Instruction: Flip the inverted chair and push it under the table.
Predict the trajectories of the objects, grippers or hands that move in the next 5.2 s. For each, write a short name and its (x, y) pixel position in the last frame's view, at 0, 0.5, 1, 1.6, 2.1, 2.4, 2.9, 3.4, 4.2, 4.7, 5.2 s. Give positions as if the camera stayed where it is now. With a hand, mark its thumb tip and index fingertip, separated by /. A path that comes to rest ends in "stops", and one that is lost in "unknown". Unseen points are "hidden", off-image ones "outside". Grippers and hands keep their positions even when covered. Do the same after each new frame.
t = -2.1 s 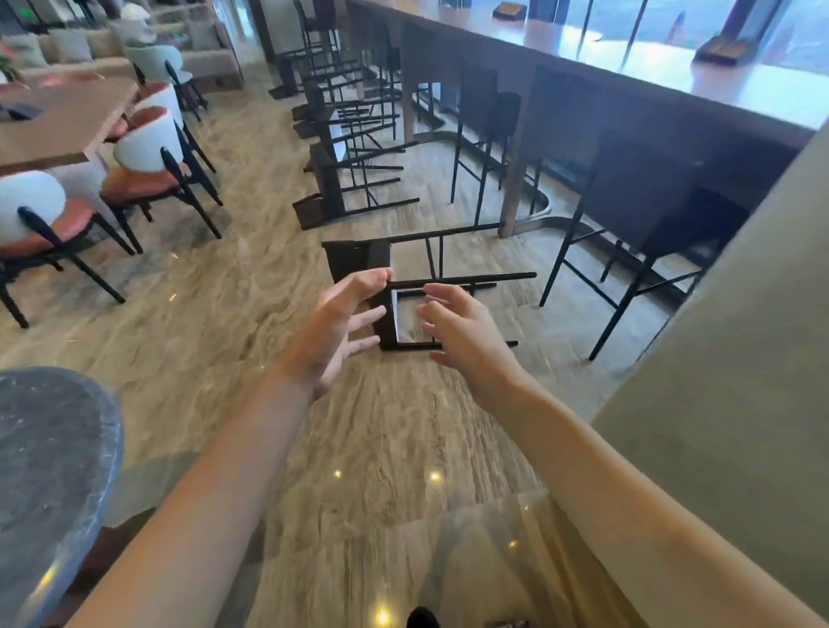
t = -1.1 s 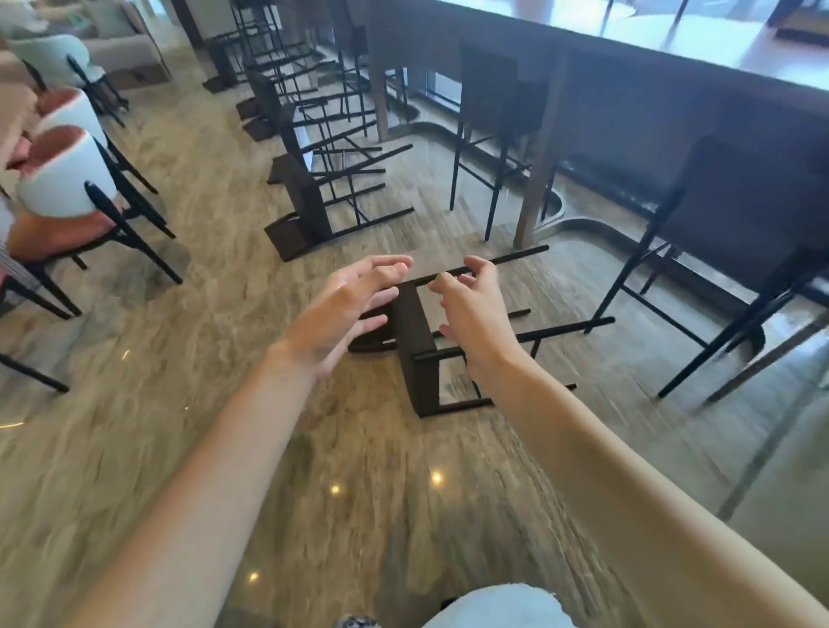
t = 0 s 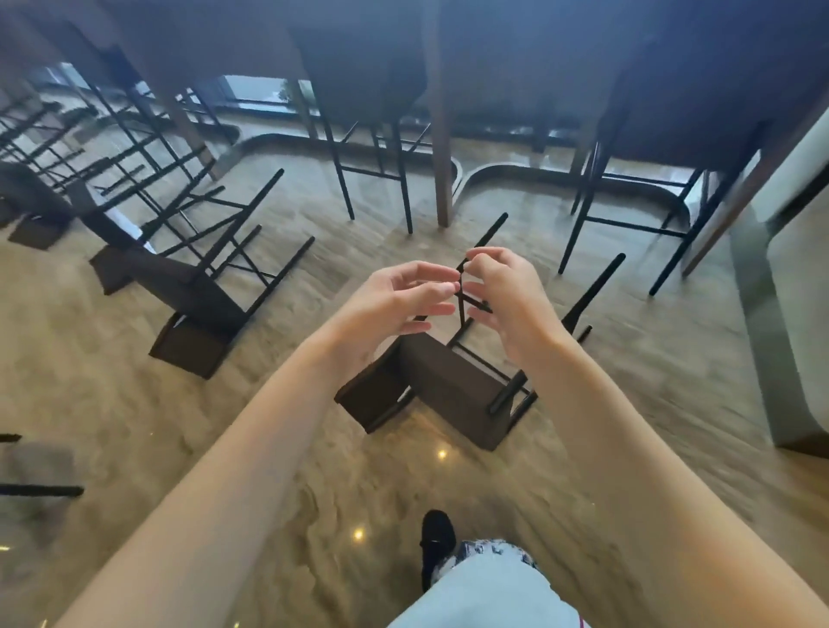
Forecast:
dark brown bar chair with black legs: (464, 363) (464, 363) (464, 363) (464, 363) (464, 363) (464, 363) (473, 373) (472, 376) (464, 362) (437, 331) (431, 311)
left hand: (450, 280)/(458, 271) (429, 217)/(435, 213) (422, 213)/(428, 210) (423, 265)/(424, 261) (423, 324)/(417, 312) (408, 349)/(402, 319) (391, 362)/(392, 348) (388, 363)/(386, 353) (381, 348)/(379, 346) (354, 300)/(351, 304) (357, 260)/(353, 260)
right hand: (470, 259)/(459, 249) (467, 229)/(460, 224) (439, 217)/(439, 214) (427, 263)/(439, 260) (426, 317)/(442, 308) (431, 345)/(449, 330) (429, 366)/(450, 342) (442, 388)/(450, 346) (447, 364)/(449, 318) (433, 314)/(424, 272) (438, 273)/(426, 246)

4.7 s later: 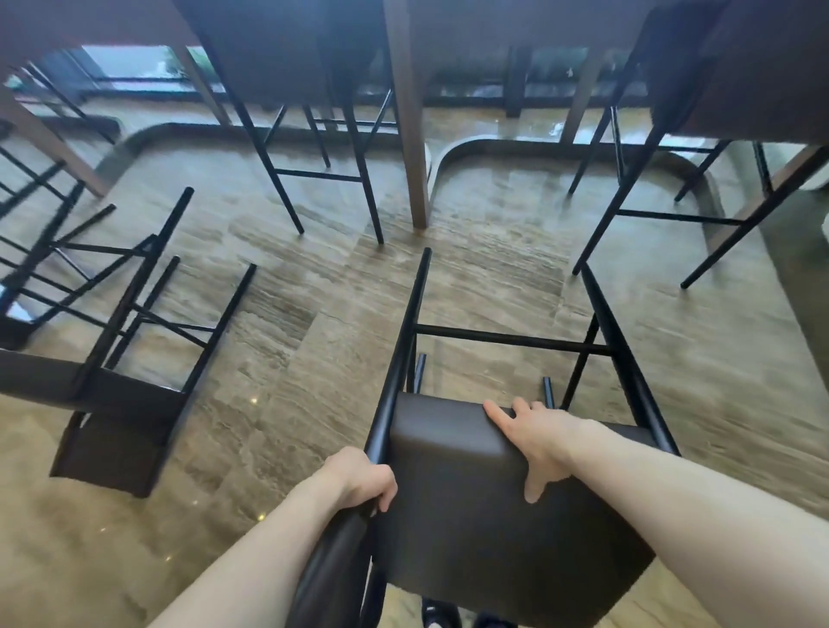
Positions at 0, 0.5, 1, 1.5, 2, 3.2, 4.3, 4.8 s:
dark brown bar chair with black legs: (505, 466) (504, 436) (479, 348) (470, 301) (462, 278) (445, 199) (429, 114) (437, 42)
left hand: (385, 506)/(382, 516) (379, 432)/(373, 438) (363, 326)/(356, 332) (386, 200)/(371, 200) (357, 138)/(362, 131) (356, 38)/(359, 44) (349, 11)/(337, 11) outside
right hand: (534, 498)/(486, 395) (535, 425)/(480, 346) (509, 310)/(461, 276) (505, 219)/(490, 180) (489, 189)/(497, 180) (384, 262)/(398, 289) unknown

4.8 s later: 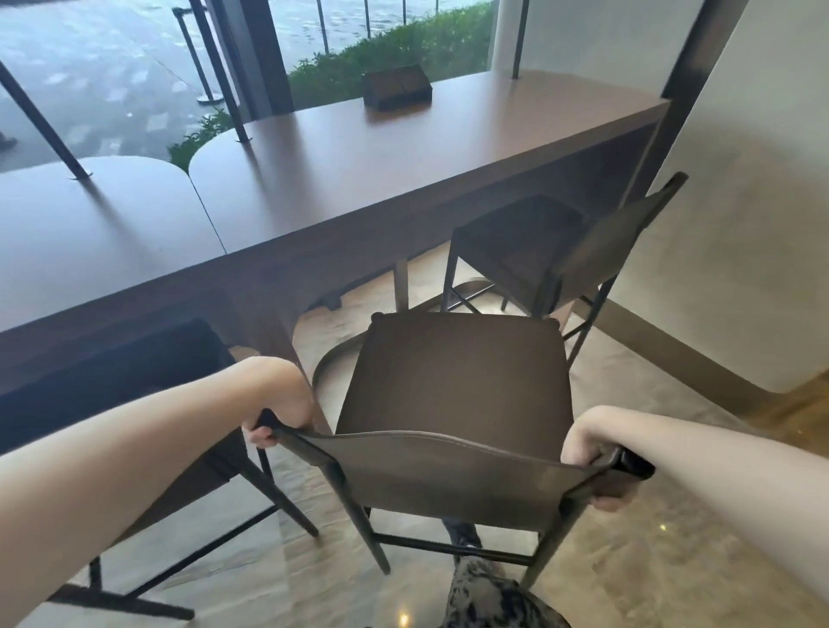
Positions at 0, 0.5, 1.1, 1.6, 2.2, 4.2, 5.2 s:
dark brown bar chair with black legs: (453, 421) (421, 355) (420, 320) (422, 311) (433, 313) (409, 308) (421, 332)
left hand: (289, 438)/(271, 452) (305, 366)/(296, 364) (336, 306)/(335, 306) (357, 312)/(359, 302) (393, 327)/(408, 332) (363, 285)/(361, 290) (376, 329)/(378, 331)

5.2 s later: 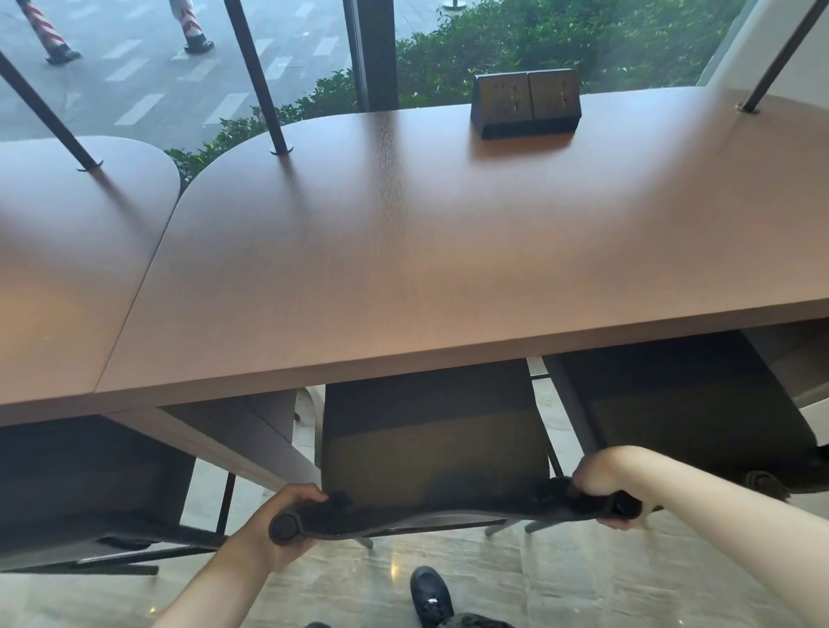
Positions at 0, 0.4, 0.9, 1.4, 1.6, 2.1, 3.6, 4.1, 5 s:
left hand: (327, 499)/(330, 501) (331, 466)/(340, 463) (389, 519)/(372, 516) outside outside unknown

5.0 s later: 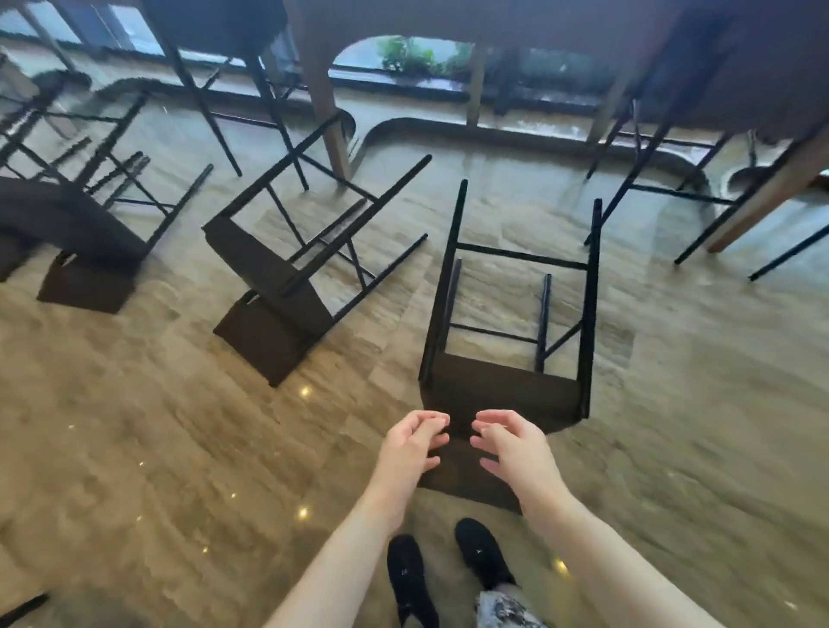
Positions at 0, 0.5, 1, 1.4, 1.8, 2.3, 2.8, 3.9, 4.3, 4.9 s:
dark brown bar chair with black legs: (505, 363) (505, 363) (505, 363) (505, 363) (505, 363) (484, 400) (484, 405) (532, 318) (547, 260) (568, 202)
left hand: (436, 417)/(452, 419) (423, 388)/(436, 390) (449, 400)/(458, 401) (443, 438)/(448, 440) (444, 461)/(444, 465) (429, 463)/(418, 464) (422, 466)/(416, 467) (427, 412)/(405, 421) (457, 337)/(436, 324) (486, 260)/(481, 253)
right hand: (485, 421)/(474, 414) (517, 440)/(502, 428) (509, 439)/(498, 430) (497, 468)/(489, 460) (480, 482)/(480, 482) (508, 488)/(523, 493) (519, 491)/(526, 500) (598, 463)/(615, 476) (652, 364)/(660, 368) (690, 241)/(688, 256)

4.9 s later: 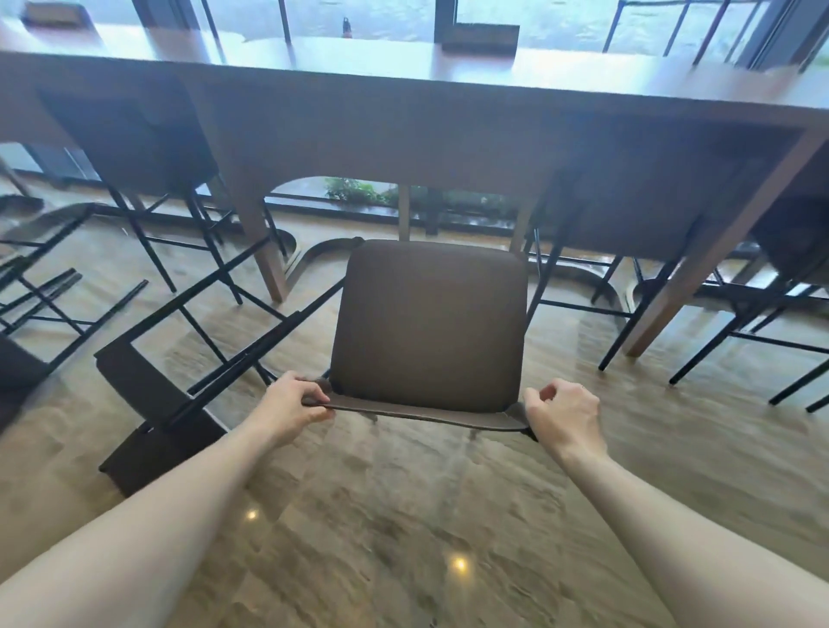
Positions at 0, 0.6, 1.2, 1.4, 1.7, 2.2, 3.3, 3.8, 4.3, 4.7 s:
dark brown bar chair with black legs: (431, 339) (432, 297) (432, 253) (434, 247) (434, 243) (436, 230) (440, 224) (435, 213) (431, 211) (436, 194)
left hand: (330, 409)/(327, 401) (365, 294)/(358, 275) (363, 237)/(365, 226) (353, 227)/(367, 221) (358, 230)/(366, 223) (378, 194)/(376, 218) (371, 250)/(362, 260) (345, 226)/(369, 223) (365, 228)/(367, 220) (368, 176)/(374, 168)
right hand: (527, 389)/(530, 404) (498, 331)/(510, 282) (496, 262)/(511, 225) (498, 255)/(514, 223) (496, 257)/(511, 228) (505, 210)/(505, 237) (507, 259)/(511, 265) unknown

